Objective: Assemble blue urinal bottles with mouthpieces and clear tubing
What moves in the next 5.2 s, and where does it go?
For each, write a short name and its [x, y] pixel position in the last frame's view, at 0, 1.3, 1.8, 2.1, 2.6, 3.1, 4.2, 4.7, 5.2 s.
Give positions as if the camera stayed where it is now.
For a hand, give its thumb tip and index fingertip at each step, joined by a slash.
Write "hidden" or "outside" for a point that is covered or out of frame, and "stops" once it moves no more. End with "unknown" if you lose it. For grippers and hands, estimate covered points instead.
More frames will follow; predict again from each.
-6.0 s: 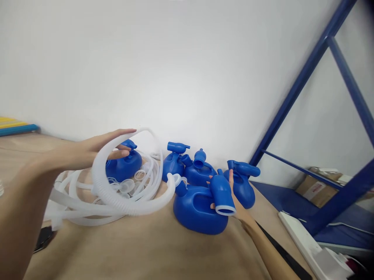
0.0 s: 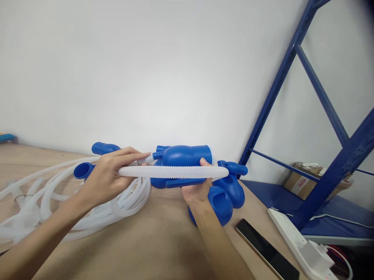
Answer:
blue mouthpiece with handle: [186, 159] [184, 166] [189, 160] [185, 158] [180, 157] [174, 168] [168, 175] [173, 167] [178, 164]
clear corrugated tube: [172, 172] [178, 197] [177, 185] [169, 211] [159, 231] [145, 271] outside [111, 276] [117, 279]
left hand: [141, 164]/[153, 157] [152, 167]/[158, 162] [151, 176]/[156, 149] [119, 234]/[149, 161] [145, 160]/[144, 172] [147, 159]/[131, 176] [152, 164]/[130, 181] [147, 158]/[142, 158] [157, 164]/[154, 162]
right hand: [201, 158]/[198, 165] [198, 160]/[181, 155] [205, 155]/[190, 157] unknown

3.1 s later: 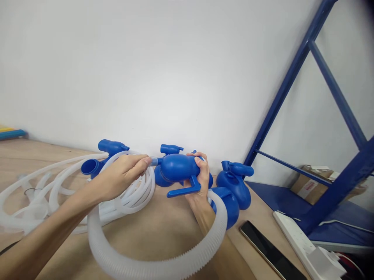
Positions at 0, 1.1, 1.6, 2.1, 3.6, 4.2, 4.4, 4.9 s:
blue mouthpiece with handle: [180, 167] [173, 174] [178, 166] [183, 163] [177, 167] [173, 168] [165, 148] [151, 134]
clear corrugated tube: [152, 269] [122, 277] [118, 272] [123, 275] [120, 276] [117, 279] [116, 278] outside
left hand: [153, 157]/[138, 174] [157, 162]/[136, 179] [154, 157]/[148, 156] [163, 163]/[159, 161] [164, 163]/[148, 186] [155, 163]/[153, 166] [148, 152]/[146, 154] [134, 141]/[131, 145]
right hand: [196, 157]/[195, 156] [187, 166]/[186, 162] [195, 160]/[193, 158] [200, 163]/[196, 161] [194, 160]/[189, 158] [199, 156]/[191, 152] [180, 165]/[167, 163] [160, 265]/[154, 248]

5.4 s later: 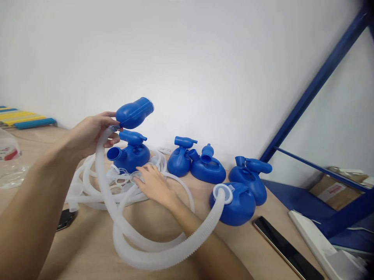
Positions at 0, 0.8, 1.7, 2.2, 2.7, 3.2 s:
blue mouthpiece with handle: [134, 114] [146, 118] [182, 156] [178, 156] [174, 161] [175, 156]
clear corrugated tube: [149, 261] [148, 254] [153, 250] [154, 252] [167, 249] [159, 246]
translucent cap with strap: hidden [142, 165] [203, 146] [202, 151] [204, 158] [195, 149]
left hand: [124, 123]/[121, 121] [146, 125]/[138, 128] [175, 154]/[165, 161] [178, 159]/[167, 161] [170, 152]/[155, 162] [175, 152]/[164, 162]
right hand: [132, 180]/[135, 175] [148, 161]/[146, 159] [210, 141]/[211, 135] [206, 144]/[198, 129] [208, 152]/[186, 140] [203, 138]/[184, 142]

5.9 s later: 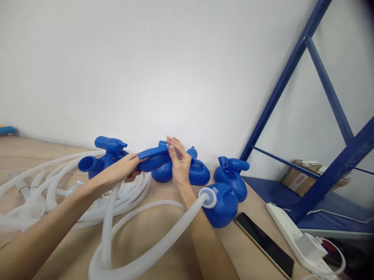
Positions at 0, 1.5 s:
blue urinal bottle: [221, 205] [225, 216]
translucent cap with strap: [171, 150] [234, 190]
right hand: [170, 148]/[167, 142] [218, 212]/[220, 181]

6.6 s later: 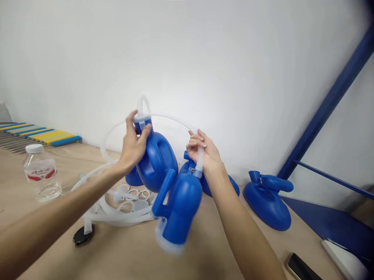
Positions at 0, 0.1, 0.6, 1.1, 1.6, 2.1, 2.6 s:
blue urinal bottle: [155, 159] [161, 163] [166, 159] [144, 151] [155, 179] [143, 165] [150, 150]
blue mouthpiece with handle: [182, 207] [176, 201] [178, 206] [188, 199] [190, 192] [187, 175] [204, 184]
clear corrugated tube: [161, 116] [162, 113] [171, 120] [176, 128] [166, 136] [141, 126] [95, 89]
translucent cap with strap: [170, 243] [165, 230] [173, 238] [189, 229] [189, 217] [179, 194] [217, 207]
left hand: [153, 129]/[140, 115] [156, 133]/[142, 117] [167, 140]/[148, 113] [167, 164]/[169, 159] [164, 186]/[149, 190] [141, 135]/[74, 90] [137, 112]/[86, 72]
right hand: [197, 130]/[196, 129] [196, 127]/[198, 129] [198, 131]/[200, 128] [208, 135]/[210, 139] [221, 139]/[219, 138] [210, 122]/[197, 120] [197, 126]/[185, 122]

